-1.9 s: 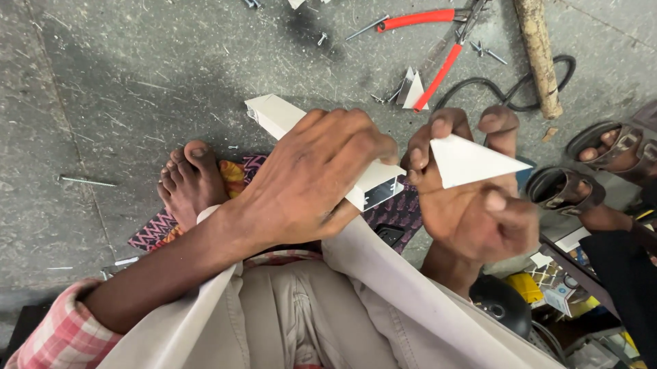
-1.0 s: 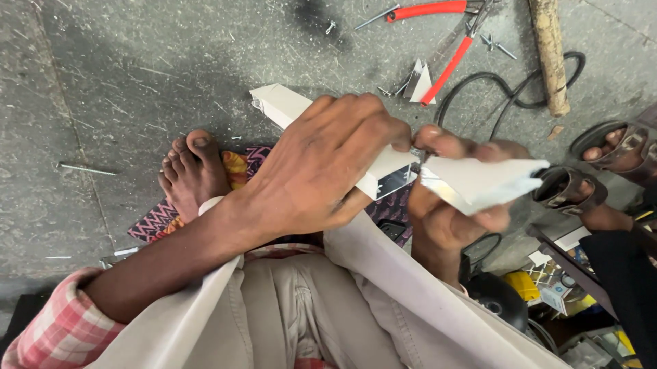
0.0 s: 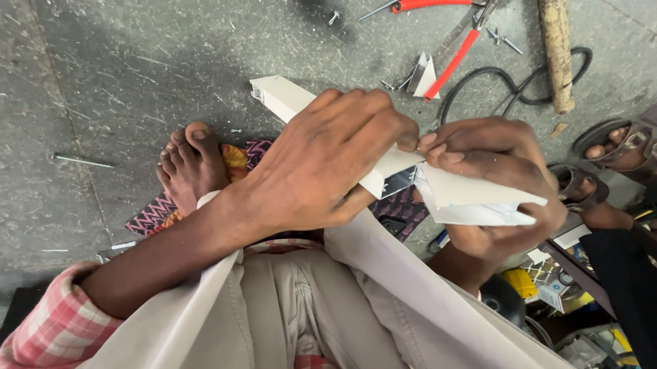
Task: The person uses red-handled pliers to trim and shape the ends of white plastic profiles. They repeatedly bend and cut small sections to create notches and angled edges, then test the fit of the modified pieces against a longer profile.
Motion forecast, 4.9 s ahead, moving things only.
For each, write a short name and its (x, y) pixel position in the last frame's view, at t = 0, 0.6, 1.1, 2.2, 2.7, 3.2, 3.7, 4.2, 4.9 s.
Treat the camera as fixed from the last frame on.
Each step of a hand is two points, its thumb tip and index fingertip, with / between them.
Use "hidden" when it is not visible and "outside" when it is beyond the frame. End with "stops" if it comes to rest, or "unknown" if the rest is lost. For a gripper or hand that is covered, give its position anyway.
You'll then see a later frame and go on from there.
long white profile: (312, 121) (313, 122) (348, 139) (354, 130) (259, 112) (277, 123) (332, 97) (404, 64) (366, 60)
short angled white profile piece: (472, 198) (468, 209) (452, 220) (424, 236) (372, 177) (399, 192) (322, 111) outside outside
left hand: (359, 184)/(401, 135) (357, 185)/(400, 134) (393, 191)/(407, 139) (391, 219)/(408, 151) (356, 102)/(329, 96) (368, 126)/(340, 104) (318, 112)/(311, 57) (327, 17)/outside (317, 8)/outside
right hand: (420, 183)/(451, 156) (410, 193)/(450, 161) (416, 218)/(457, 166) (410, 219)/(456, 202) (350, 191)/(454, 105) (354, 203)/(504, 137) (368, 140)/(487, 52) (399, 44)/outside (355, 57)/(424, 7)

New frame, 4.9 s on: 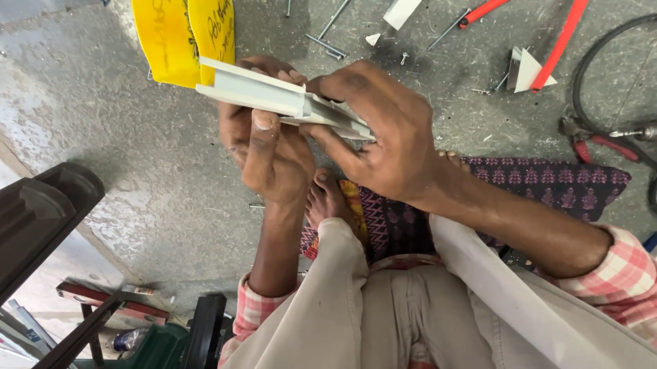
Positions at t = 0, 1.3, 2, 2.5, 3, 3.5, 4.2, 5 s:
long white profile: (337, 117) (319, 125) (415, 18) (419, 105) stops
short angled white profile piece: (253, 89) (253, 122) (273, 100) (319, 121) (322, 116) (322, 113) stops
wooden-handled hammer: outside outside outside outside (592, 50) (393, 131) (394, 128) (400, 135)
left hand: (267, 118)/(268, 91) (265, 133)/(259, 86) (275, 124)/(252, 74) (318, 132)/(297, 113) (323, 126)/(313, 112) (321, 124)/(316, 109) stops
right hand: (308, 125)/(319, 88) (302, 146)/(311, 107) (423, 55)/(436, 2) outside (580, 80)/(562, 89) (407, 150)/(415, 146) (406, 143)/(416, 130) (405, 153)/(415, 136)

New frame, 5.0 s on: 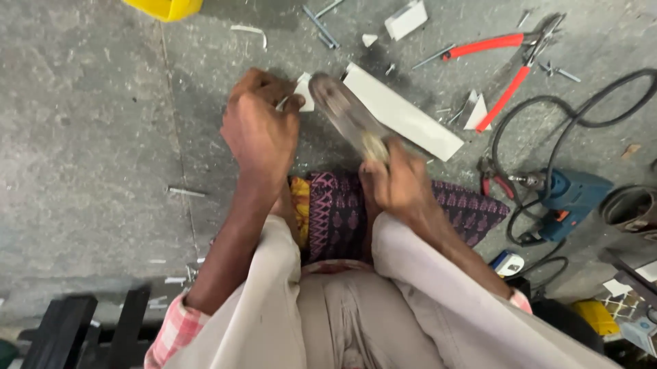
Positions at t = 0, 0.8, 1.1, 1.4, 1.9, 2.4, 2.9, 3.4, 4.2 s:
long white profile: (402, 112) (402, 112) (402, 112) (402, 112) (402, 112) (402, 112) (391, 140) (394, 150) (380, 192)
short angled white profile piece: (302, 93) (296, 99) (310, 106) (323, 109) (309, 106) (386, 139) (431, 131) (428, 114) (457, 223)
wooden-handled hammer: (368, 139) (381, 132) (437, 118) (502, 36) (514, 26) (501, 52) stops
left hand: (293, 101)/(290, 87) (292, 105)/(289, 89) (303, 117)/(299, 104) (315, 121)/(308, 108) (297, 101)/(310, 79) (373, 133)/(358, 117) (344, 119)/(341, 96) (362, 137)/(370, 96) (376, 203)/(383, 177)
right hand: (371, 159)/(380, 144) (389, 153)/(396, 146) (434, 137)/(440, 139) (492, 52)/(495, 71) (491, 23)/(529, 16) (385, 149)/(392, 113) (438, 150)/(433, 115) (432, 122)/(425, 98) (440, 208)/(471, 185)

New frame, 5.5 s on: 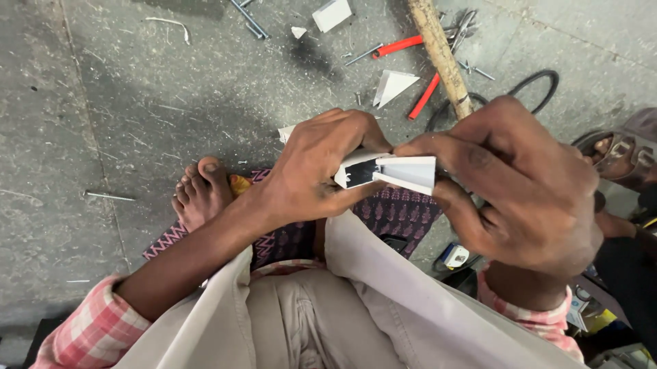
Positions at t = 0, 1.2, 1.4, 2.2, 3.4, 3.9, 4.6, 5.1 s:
long white profile: (349, 166) (206, 128) (144, 103) (162, 119) stops
short angled white profile piece: (407, 172) (440, 143) (437, 140) (319, 138) (309, 132) (330, 133) (336, 139) (311, 113)
large red-handled pliers: (431, 59) (431, 59) (431, 59) (431, 59) (469, 78) (370, 137) (337, 175) (338, 170)
left hand: (377, 185)/(375, 152) (329, 121)/(310, 93) (271, 95)/(260, 64) (327, 155)/(333, 129) (323, 157)/(326, 126) (345, 154)/(348, 126) (345, 162)/(346, 121) (318, 136)/(313, 96)
right hand: (434, 184)/(423, 144) (447, 158)/(420, 119) (448, 152)/(413, 101) (434, 94)/(437, 90) (505, 101)/(501, 96) (377, 159)/(360, 155) (357, 165)/(318, 137) (351, 206)/(302, 154)

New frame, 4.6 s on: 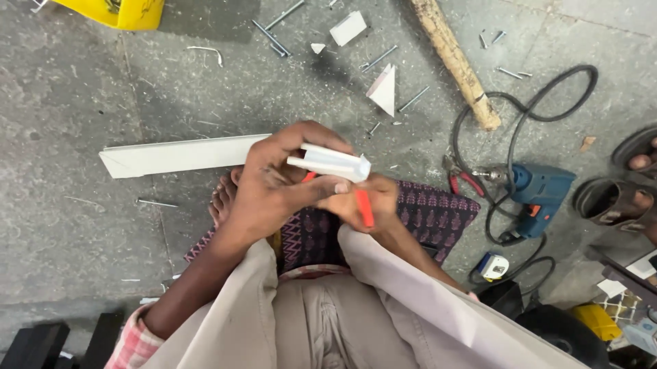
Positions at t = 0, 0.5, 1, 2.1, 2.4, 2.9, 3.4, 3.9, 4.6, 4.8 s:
short angled white profile piece: (333, 163) (302, 143) (316, 163) (307, 149) (304, 139) (302, 146) (318, 143) (322, 156) (316, 153) (320, 159)
large red-handled pliers: (344, 193) (337, 190) (389, 180) (401, 146) (398, 141) (417, 162) (375, 190) (364, 192) (362, 186) (358, 188)
left hand: (343, 184)/(341, 146) (311, 163)/(302, 128) (310, 184)/(308, 145) (316, 164)/(313, 150) (310, 158)/(304, 149) (303, 163)/(307, 140) (313, 150)/(324, 126) (329, 150)/(329, 141) (310, 146)/(309, 149) (314, 144)/(317, 149)
right hand: (364, 181)/(326, 155) (354, 224)/(308, 175) (397, 204)/(386, 144) (389, 140)/(410, 124) (396, 137)/(410, 127) (393, 174)/(377, 146) (370, 206)/(367, 186) (389, 204)/(367, 174) (394, 194)/(375, 172) (383, 197)/(370, 173)

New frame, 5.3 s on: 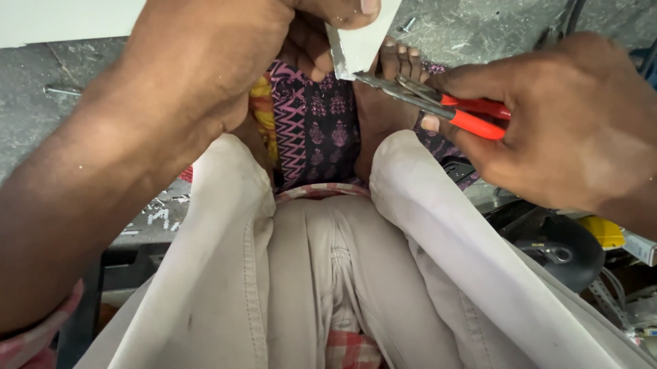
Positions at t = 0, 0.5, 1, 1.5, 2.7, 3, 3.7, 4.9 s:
short angled white profile piece: (361, 39) (378, 41) (395, 47) hidden (384, 134) (366, 154) hidden (372, 155)
large red-handled pliers: (439, 105) (447, 109) (447, 106) (443, 107) (397, 170) (400, 192) (403, 215) (388, 189)
left hand: (353, 2)/(344, 25) outside/(343, 18) (392, 0)/(376, 21) unknown
right hand: (444, 128)/(457, 110) (471, 128)/(464, 103) (438, 128)/(451, 84) (424, 131)/(448, 95) (405, 199)/(414, 191) (409, 255)/(410, 232) (409, 260)/(391, 239) (395, 250)/(400, 238)

